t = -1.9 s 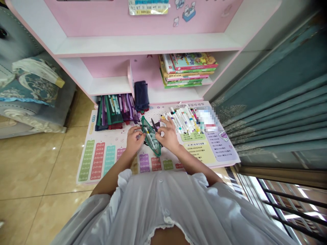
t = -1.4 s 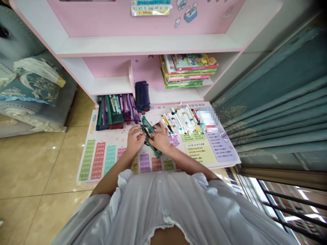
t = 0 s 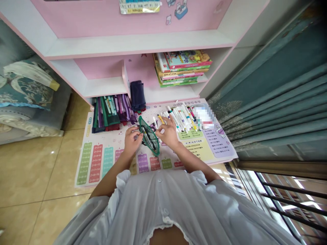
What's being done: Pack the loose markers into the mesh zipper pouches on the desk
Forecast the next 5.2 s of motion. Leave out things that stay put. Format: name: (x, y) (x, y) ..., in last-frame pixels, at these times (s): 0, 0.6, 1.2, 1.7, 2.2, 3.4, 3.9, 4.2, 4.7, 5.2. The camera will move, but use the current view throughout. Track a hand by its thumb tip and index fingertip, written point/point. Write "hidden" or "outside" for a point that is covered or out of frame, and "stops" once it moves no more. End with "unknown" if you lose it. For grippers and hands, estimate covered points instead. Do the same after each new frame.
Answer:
white marker with teal band: (156, 125) (146, 134) (148, 139) (148, 139) (148, 139) (148, 139) (148, 139) hidden hidden hidden
white marker with yellow cap: (163, 123) (163, 123) (163, 123) (161, 124) (148, 132) (145, 136) stops
white marker: hidden hidden hidden hidden (165, 121) (165, 120) (157, 123) (146, 132) (146, 133) (148, 136)
right hand: (157, 131)/(158, 134) (147, 140)/(150, 140) (160, 125)/(161, 125) (163, 127)/(163, 127) (151, 137)/(153, 139) (165, 126)/(166, 125) (159, 129)/(160, 131) (150, 139)/(152, 140) (149, 140)/(152, 141) (171, 124)/(172, 124)

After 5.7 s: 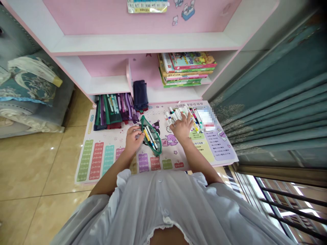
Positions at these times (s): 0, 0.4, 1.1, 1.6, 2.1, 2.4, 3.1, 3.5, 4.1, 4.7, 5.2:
green mesh zipper pouch: (151, 135) (150, 136) (151, 136) (151, 136) (151, 136) (150, 135) (150, 137) (144, 147) (145, 142) (150, 134) (141, 138)
white marker with yellow band: (176, 120) (149, 132) (150, 135) (150, 135) (150, 135) hidden hidden hidden hidden hidden hidden
white marker with green band: hidden hidden (173, 120) (172, 121) (155, 127) (149, 132) (150, 135) hidden hidden hidden hidden
left hand: (143, 133)/(142, 136) (143, 133)/(142, 137) (143, 133)/(142, 136) (143, 133)/(142, 136) (143, 133)/(142, 137) (143, 133)/(142, 137) (142, 133)/(143, 134) (147, 137)/(149, 139) (142, 144)/(141, 144) (135, 135)/(137, 137) (160, 127)/(159, 130)
right hand: (173, 125)/(173, 127) (154, 138)/(156, 139) (161, 128)/(161, 130) (172, 127)/(172, 127) (159, 134)/(160, 136) (152, 139)/(154, 141) (161, 139)/(155, 140) (150, 147)/(150, 146) (149, 141)/(150, 141) (164, 130)/(161, 128) (164, 130)/(162, 130)

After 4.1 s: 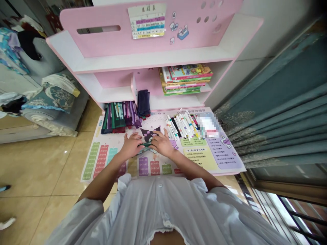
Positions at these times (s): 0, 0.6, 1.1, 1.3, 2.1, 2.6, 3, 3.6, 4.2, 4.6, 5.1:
green mesh zipper pouch: (146, 146) (150, 138) (142, 142) (142, 142) (142, 141) (144, 141) stops
left hand: (143, 147)/(142, 147) (137, 139)/(139, 141) (160, 132)/(159, 135) (163, 132)/(161, 135) (161, 133)/(161, 135) (157, 134)/(159, 136) (157, 134)/(159, 137) (154, 134)/(157, 137) (152, 135)/(154, 137) (151, 135)/(153, 138) (149, 136)/(151, 139)
right hand: (149, 145)/(151, 145) (163, 135)/(161, 133) (164, 135)/(163, 135) stops

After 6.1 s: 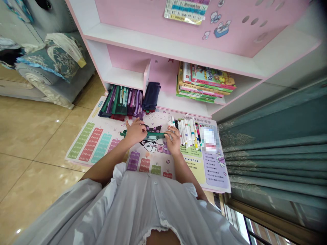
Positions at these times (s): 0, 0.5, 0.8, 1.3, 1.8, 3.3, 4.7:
left hand: (144, 132)/(146, 135) (142, 132)/(144, 135) (142, 131)/(143, 134) (140, 131)/(141, 134) (138, 131)/(139, 134) (132, 131)/(133, 133) (127, 130)/(129, 133)

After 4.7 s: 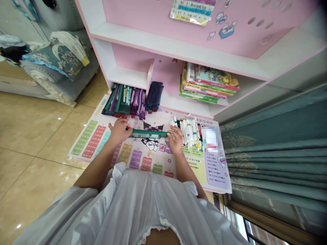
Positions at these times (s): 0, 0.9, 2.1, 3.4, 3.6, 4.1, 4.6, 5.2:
green mesh zipper pouch: (147, 134) (147, 134) (149, 133) (121, 95) (122, 95) (125, 99) stops
navy mesh zipper pouch: (154, 95) (154, 95) (154, 95) (154, 95) (154, 95) (154, 95) (157, 93) (161, 93)
left hand: (130, 129)/(131, 131) (126, 128)/(128, 130) (134, 132)/(133, 127) (122, 100)/(125, 104) (123, 99)/(125, 102) (140, 100)/(137, 99) (155, 103)/(147, 97) (152, 100)/(150, 99)
right hand: (168, 133)/(167, 133) (168, 133)/(167, 133) (170, 132)/(167, 132) (169, 132)/(167, 130) (169, 132)/(167, 130) (160, 136)/(158, 134) stops

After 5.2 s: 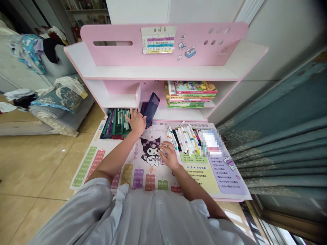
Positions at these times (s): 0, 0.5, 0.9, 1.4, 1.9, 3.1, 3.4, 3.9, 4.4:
navy mesh zipper pouch: (151, 110) (163, 153) (161, 162) (162, 163) (160, 161) stops
left hand: (144, 118)/(142, 117) (143, 154)/(141, 156) (144, 162)/(140, 152) (143, 162)/(138, 164) (142, 160)/(139, 161) (141, 162)/(137, 163) stops
right hand: (160, 151)/(158, 148) (153, 158)/(153, 152) (152, 160)/(152, 161) (144, 159)/(145, 160) (138, 160)/(142, 160) (145, 159)/(144, 163) (145, 159)/(145, 163) (147, 159)/(147, 163) (150, 159)/(149, 163)

